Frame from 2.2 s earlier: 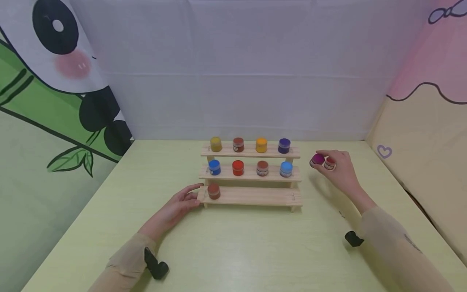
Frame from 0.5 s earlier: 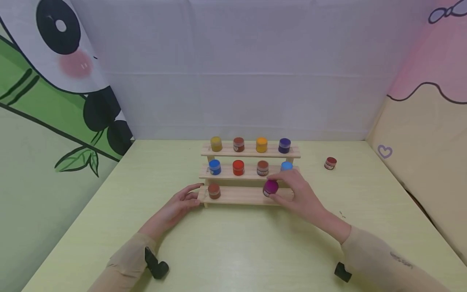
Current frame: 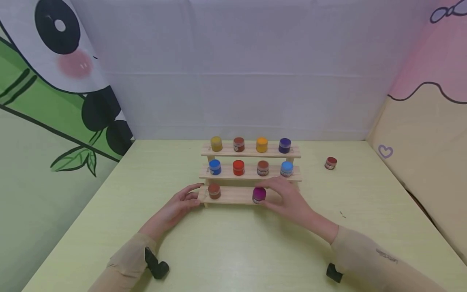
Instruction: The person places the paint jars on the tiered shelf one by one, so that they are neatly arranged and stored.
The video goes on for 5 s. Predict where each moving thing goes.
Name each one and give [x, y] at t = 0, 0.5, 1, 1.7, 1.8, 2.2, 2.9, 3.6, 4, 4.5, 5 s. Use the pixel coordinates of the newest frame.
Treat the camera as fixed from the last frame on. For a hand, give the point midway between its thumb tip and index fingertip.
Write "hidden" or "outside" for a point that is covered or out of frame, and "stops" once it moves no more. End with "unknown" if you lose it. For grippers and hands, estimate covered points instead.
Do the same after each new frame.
purple paint jar: [259, 195] [251, 194] [244, 194] [239, 192] stops
right hand: [251, 194] [244, 193] [235, 192] [230, 190] [230, 190] [230, 190] [231, 190] [232, 191] [242, 192] [264, 186] [286, 171]

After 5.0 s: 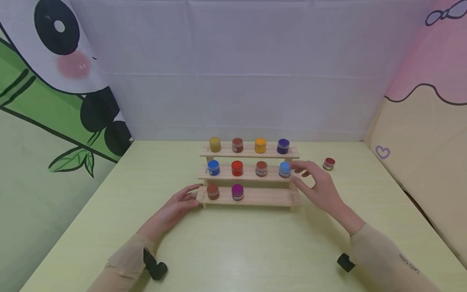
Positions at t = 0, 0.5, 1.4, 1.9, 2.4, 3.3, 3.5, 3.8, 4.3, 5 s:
right hand: [285, 171] [300, 157] [318, 150] [318, 153] [316, 159] [315, 168] stops

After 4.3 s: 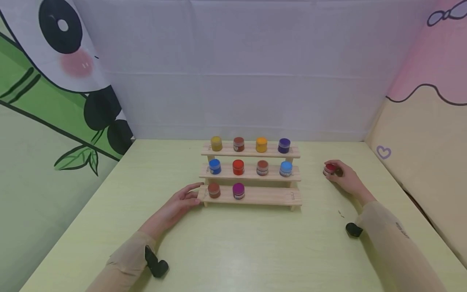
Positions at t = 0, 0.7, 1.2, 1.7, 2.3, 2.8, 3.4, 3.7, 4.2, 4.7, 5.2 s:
dark red paint jar: [329, 170] [329, 170] [327, 174] [321, 177] [301, 189] [280, 194] [266, 191] stops
right hand: [319, 168] [319, 168] [315, 174] [311, 176] [291, 190] [271, 193] [259, 190] stops

